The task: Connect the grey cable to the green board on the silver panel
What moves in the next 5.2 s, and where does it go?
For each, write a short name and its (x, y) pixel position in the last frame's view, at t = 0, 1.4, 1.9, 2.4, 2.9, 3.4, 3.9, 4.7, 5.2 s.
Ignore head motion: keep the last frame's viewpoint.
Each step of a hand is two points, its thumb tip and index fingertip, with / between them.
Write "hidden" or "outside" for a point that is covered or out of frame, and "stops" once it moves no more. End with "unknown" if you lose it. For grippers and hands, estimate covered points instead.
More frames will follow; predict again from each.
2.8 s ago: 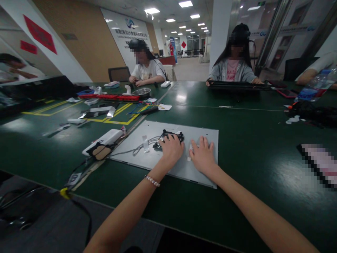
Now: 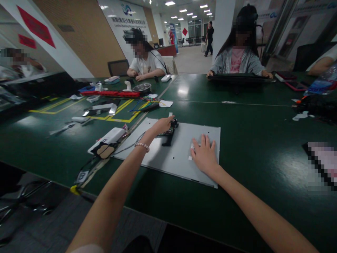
silver panel: (174, 149) (178, 151) (183, 152) (201, 156) (218, 160) (222, 161) (225, 164) (223, 161) (225, 159)
left hand: (169, 124)/(174, 117) (139, 128)/(139, 127) (133, 127)/(139, 128) (146, 135)/(152, 132) (160, 139)/(165, 134) (171, 143)/(170, 137) (172, 143)/(171, 137) (171, 144)/(173, 138) (172, 146)/(173, 139)
right hand: (192, 149)/(194, 139) (224, 145)/(228, 135) (240, 144)/(244, 135) (277, 149)/(271, 140) (302, 156)/(295, 149) (287, 161)/(288, 152) (280, 165)/(282, 153) (280, 160)/(282, 147) (274, 164)/(278, 149)

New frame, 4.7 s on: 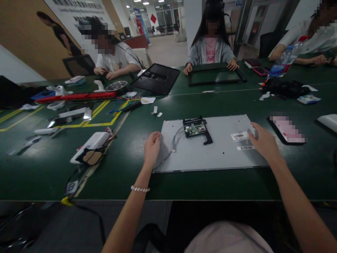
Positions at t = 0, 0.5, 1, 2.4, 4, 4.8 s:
green circuit board in black bracket: (196, 129) (196, 129) (196, 129) (205, 132) (209, 136) (209, 136)
left hand: (160, 138)/(160, 133) (161, 140)/(161, 134) (171, 137)/(166, 126) (202, 143)/(196, 116) (178, 127)/(177, 115) (163, 115)/(164, 116)
right hand: (250, 134)/(251, 123) (247, 137)/(248, 126) (244, 138)/(243, 126) (235, 140)/(232, 128) (220, 136)/(216, 122) (221, 134)/(217, 122)

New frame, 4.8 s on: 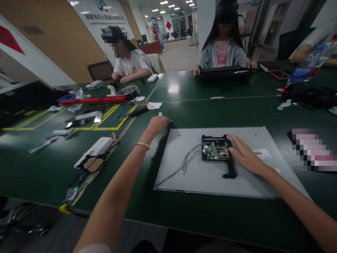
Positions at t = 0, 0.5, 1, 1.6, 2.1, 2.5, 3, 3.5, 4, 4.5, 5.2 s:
long white tape strip: (160, 115) (160, 115) (160, 115) (160, 115) (160, 115) (160, 115) (160, 115) (160, 117) (174, 133) (189, 153) (187, 157)
short white tape strip: (168, 121) (217, 133) (221, 136) (217, 136) (217, 136) (217, 136) (219, 136) stops
left hand: (168, 122)/(169, 123) (213, 133)/(214, 134) (217, 139)/(216, 141) (201, 130)/(206, 129) (157, 123)/(161, 120) (154, 127)/(158, 124) (154, 127)/(157, 123) (157, 123)/(159, 120) (173, 136)/(177, 135) (189, 157)/(193, 156) (183, 171)/(187, 158)
right hand: (230, 150)/(227, 135) (225, 164)/(218, 146) (225, 164)/(217, 146) (225, 165)/(217, 147) (225, 141)/(221, 136) (220, 138)/(217, 139) (223, 139)/(219, 139) (233, 143)/(227, 139) (222, 147)/(215, 139) (195, 154)/(187, 151) (197, 157)/(193, 158)

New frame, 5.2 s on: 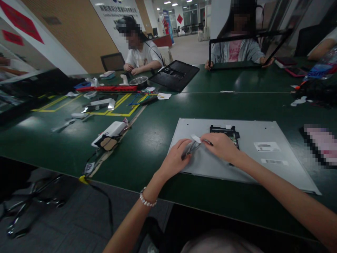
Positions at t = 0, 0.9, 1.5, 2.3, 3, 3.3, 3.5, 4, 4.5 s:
silver panel: (233, 151) (233, 151) (233, 151) (233, 151) (233, 151) (233, 151) (233, 151) (223, 148) (211, 148)
grey cable: (192, 148) (197, 145) (197, 146) (198, 143) (196, 147) stops
long white tape strip: (196, 139) (194, 141) (195, 143) (199, 145) stops
left hand: (189, 155)/(194, 143) (193, 157)/(199, 148) (195, 156)/(200, 147) (196, 149)/(195, 137) (177, 139)/(178, 131) (176, 139)/(177, 132) (175, 139)/(176, 132) (175, 139)/(175, 132) (170, 139)/(166, 130)
right hand: (204, 142)/(200, 143) (203, 151)/(200, 154) (201, 177)/(198, 158) (237, 164)/(228, 148) (287, 147)/(280, 138) unknown

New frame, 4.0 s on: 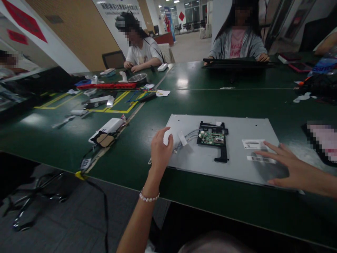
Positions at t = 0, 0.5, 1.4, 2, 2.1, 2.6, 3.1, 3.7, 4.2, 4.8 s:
silver panel: (221, 146) (208, 146) (197, 141) (173, 134) (170, 134) stops
green circuit board in black bracket: (212, 136) (212, 136) (212, 136) (212, 136) (212, 136) (212, 136) (162, 121) (160, 115) stops
long white tape strip: (183, 139) (183, 139) (183, 139) (183, 139) (183, 139) (183, 139) (183, 139) (183, 139) (139, 123) (151, 111)
left hand: (170, 135)/(171, 129) (166, 136)/(162, 127) (151, 120)/(145, 114) (145, 121)/(136, 116) (145, 121)/(137, 118) (146, 120)/(134, 117) (174, 134)/(159, 122) (169, 122)/(154, 114) (139, 124)/(140, 124) (163, 105)/(163, 108)
right hand: (268, 178)/(258, 151) (256, 187)/(245, 153) (235, 175)/(230, 147) (197, 164)/(199, 141) (193, 163)/(197, 141) (188, 160)/(197, 138) stops

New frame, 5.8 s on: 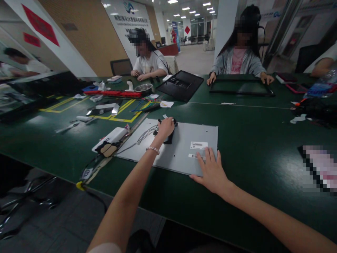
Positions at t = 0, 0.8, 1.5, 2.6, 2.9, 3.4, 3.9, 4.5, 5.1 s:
silver panel: (173, 145) (173, 145) (179, 151) hidden hidden (188, 152) (201, 157) (227, 161) (237, 162)
left hand: (172, 122)/(174, 119) (174, 131)/(177, 125) (150, 130)/(145, 126) unknown
right hand: (190, 175)/(198, 153) (190, 175)/(198, 153) (200, 184)/(205, 159) (253, 147)/(241, 144) (253, 150)/(241, 142) (256, 149)/(246, 143) (265, 147)/(259, 140) (261, 151)/(268, 142) (261, 154)/(268, 145)

